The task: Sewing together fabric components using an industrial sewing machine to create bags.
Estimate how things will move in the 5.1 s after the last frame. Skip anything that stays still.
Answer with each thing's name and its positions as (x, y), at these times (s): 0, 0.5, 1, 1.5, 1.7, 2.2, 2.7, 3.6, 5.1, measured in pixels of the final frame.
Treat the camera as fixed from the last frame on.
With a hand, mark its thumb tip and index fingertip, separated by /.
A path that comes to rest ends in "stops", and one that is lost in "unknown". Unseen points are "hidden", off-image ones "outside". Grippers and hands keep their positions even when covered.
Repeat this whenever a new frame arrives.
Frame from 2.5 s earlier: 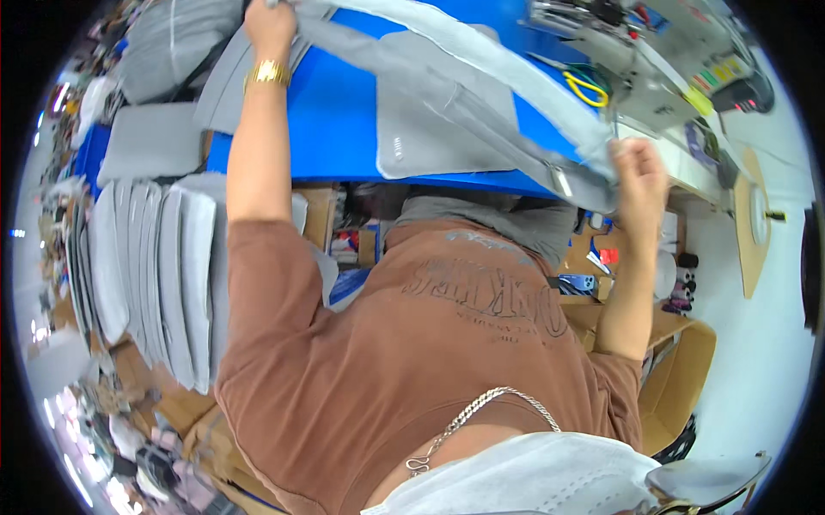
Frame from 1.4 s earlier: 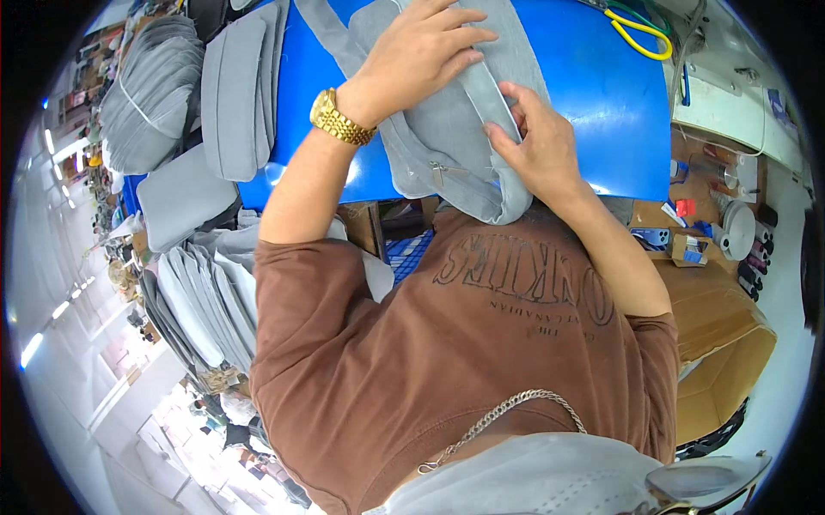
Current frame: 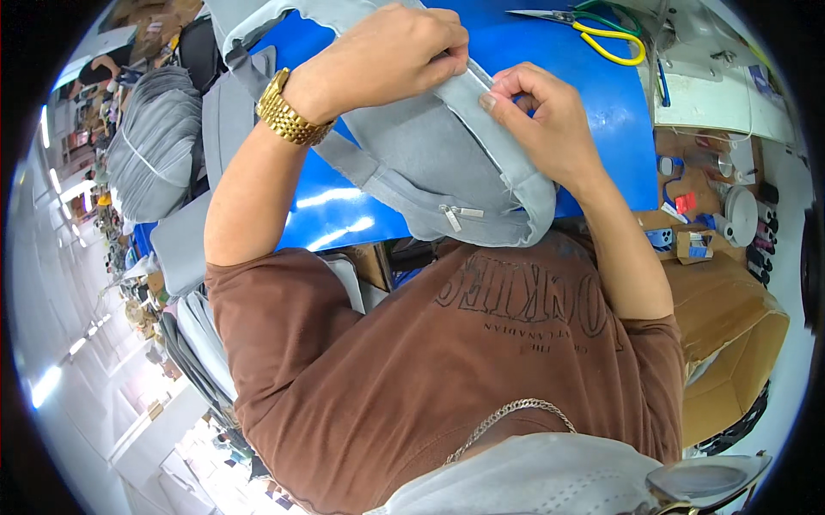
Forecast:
gray zippered fabric loop: (474, 109) (463, 114) (468, 124) (465, 126) (455, 123) (455, 137) (475, 140) (479, 139) (505, 18)
gray fabric bag panel: (419, 139) (405, 152) (409, 159) (424, 164) (442, 162) (450, 181) (414, 174) (419, 171) (463, 46)
left hand: (463, 59)/(441, 54) (445, 56)/(427, 55) (443, 67)/(426, 65) (439, 95)/(441, 87) (418, 128)/(427, 120) (435, 147)/(425, 139) (466, 94)/(458, 85) (468, 95)/(452, 90) outside
right hand: (484, 99)/(496, 98) (476, 106)/(485, 106) (478, 116)/(489, 116) (488, 127)/(500, 128) (489, 138)/(503, 137) (485, 151)/(495, 146) (491, 132)/(502, 132) (490, 131)/(495, 131) (517, 0)/(519, 15)

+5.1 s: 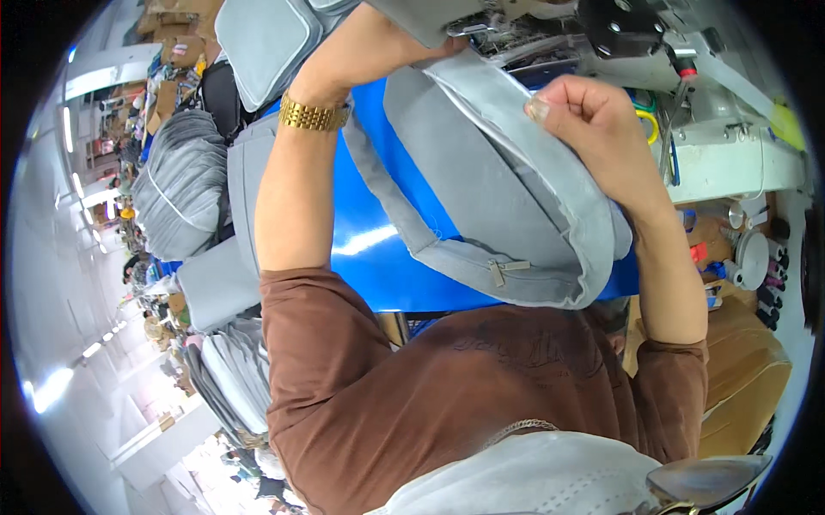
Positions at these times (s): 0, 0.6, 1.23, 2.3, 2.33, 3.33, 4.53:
gray zippered fabric loop: (516, 122) (499, 144) (485, 182) (476, 158) (475, 157) (462, 167) (483, 184)
gray fabric bag panel: (470, 174) (544, 189) (529, 176) (513, 119) (511, 114) (400, 84) (537, 204)
left hand: (444, 47)/(453, 10) (452, 114)/(470, 74) (487, 150)/(491, 116) (492, 128)/(496, 71) (492, 126)/(495, 69) (526, 173)/(498, 81) (490, 146)/(494, 104)
right hand: (527, 110)/(529, 121) (531, 88)/(512, 88) (521, 153)/(507, 109) (501, 125)/(514, 131) (500, 122)/(512, 126) (482, 111)/(490, 128) (518, 155)/(555, 164)

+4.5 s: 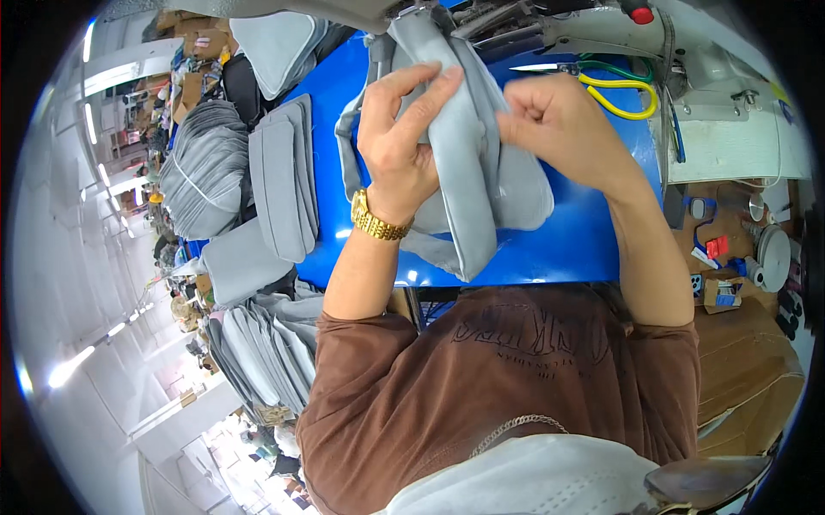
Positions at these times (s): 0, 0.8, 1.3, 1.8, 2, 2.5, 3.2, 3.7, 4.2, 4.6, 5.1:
gray zippered fabric loop: (458, 154) (457, 205) (466, 180) (450, 136) (451, 147) (451, 144) (449, 175) (463, 178) (464, 170) (486, 166) (474, 174)
gray fabric bag panel: (516, 174) (399, 112) (384, 92) (366, 69) (378, 66) (381, 56) (504, 219) (529, 222) (538, 210) (529, 185) (514, 151)
left hand: (465, 119)/(459, 78) (467, 189)/(477, 148) (471, 160)/(487, 115) (465, 111)/(462, 65) (471, 125)/(464, 83) (463, 113)/(463, 72) (467, 99)/(457, 59) (461, 93)/(459, 44) (466, 91)/(454, 45) (511, 224)/(514, 182) (494, 170)/(492, 122)
right hand: (491, 126)/(534, 134) (498, 177)/(535, 200) (488, 142)/(496, 160) (458, 97)/(471, 110) (445, 110)/(458, 121) (457, 81)/(466, 104) (480, 108)/(518, 121) (475, 82)/(500, 104) (481, 70)/(520, 82) (527, 249)/(569, 251) (506, 172)/(552, 187)

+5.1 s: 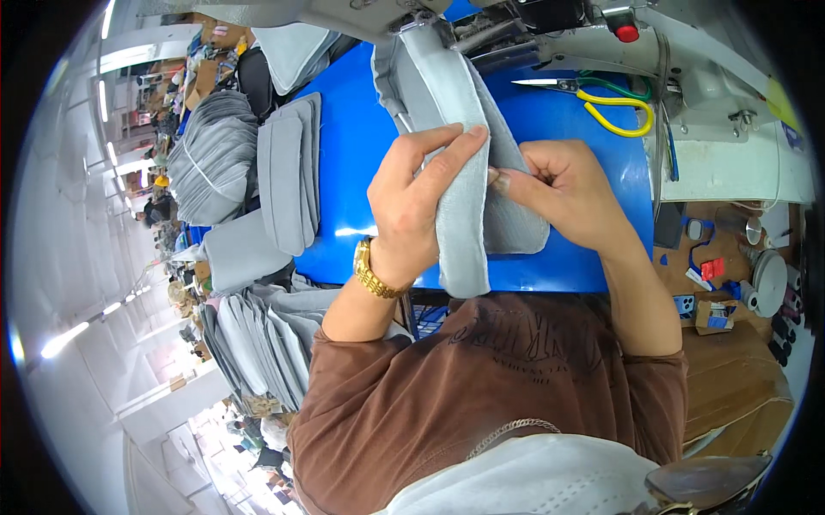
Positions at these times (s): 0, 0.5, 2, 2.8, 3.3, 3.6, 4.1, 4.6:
gray zippered fabric loop: (464, 180) (445, 145) (440, 142) (471, 157) (477, 158) (467, 139) (462, 134) (442, 105)
gray fabric bag panel: (505, 161) (486, 138) (467, 87) (435, 194) (414, 92) (505, 170) (392, 75) (470, 114)
left hand: (484, 178)/(483, 132) (454, 114)/(454, 65) (444, 100)/(460, 72) (452, 106)/(458, 76) (438, 145)/(468, 120) (430, 104)/(449, 80) (432, 138)/(460, 112) (417, 74)/(424, 57)
right hand: (495, 181)/(540, 197) (470, 116)/(521, 121) (451, 93)/(456, 117) (474, 112)/(499, 125) (482, 141)/(510, 153) (477, 94)/(512, 110) (486, 137)/(511, 149) (466, 78)/(495, 95)

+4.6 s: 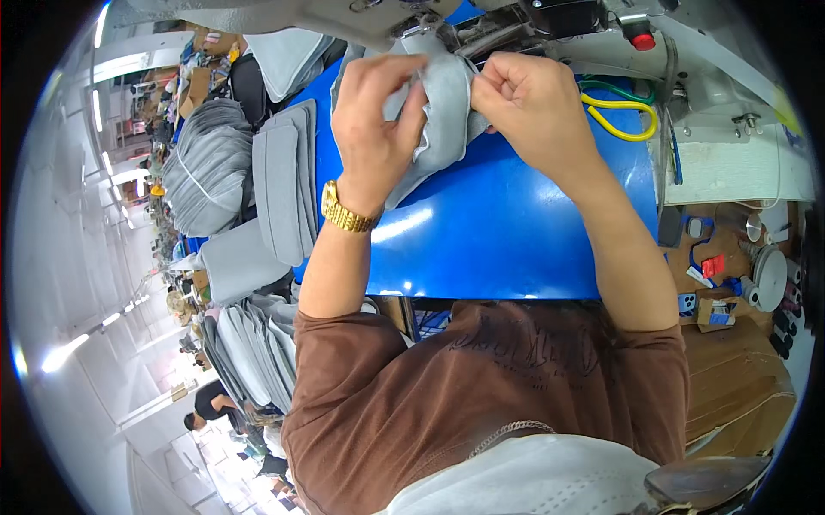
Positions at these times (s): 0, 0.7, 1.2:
gray zippered fabric loop: (445, 113) (442, 114) (433, 82)
gray fabric bag panel: (474, 122) (474, 88) (468, 94)
left hand: (418, 81)/(426, 62) (435, 104)/(448, 132) (453, 94)/(419, 68)
right hand: (470, 85)/(500, 101) (467, 117)/(501, 134) (462, 124)/(476, 146)

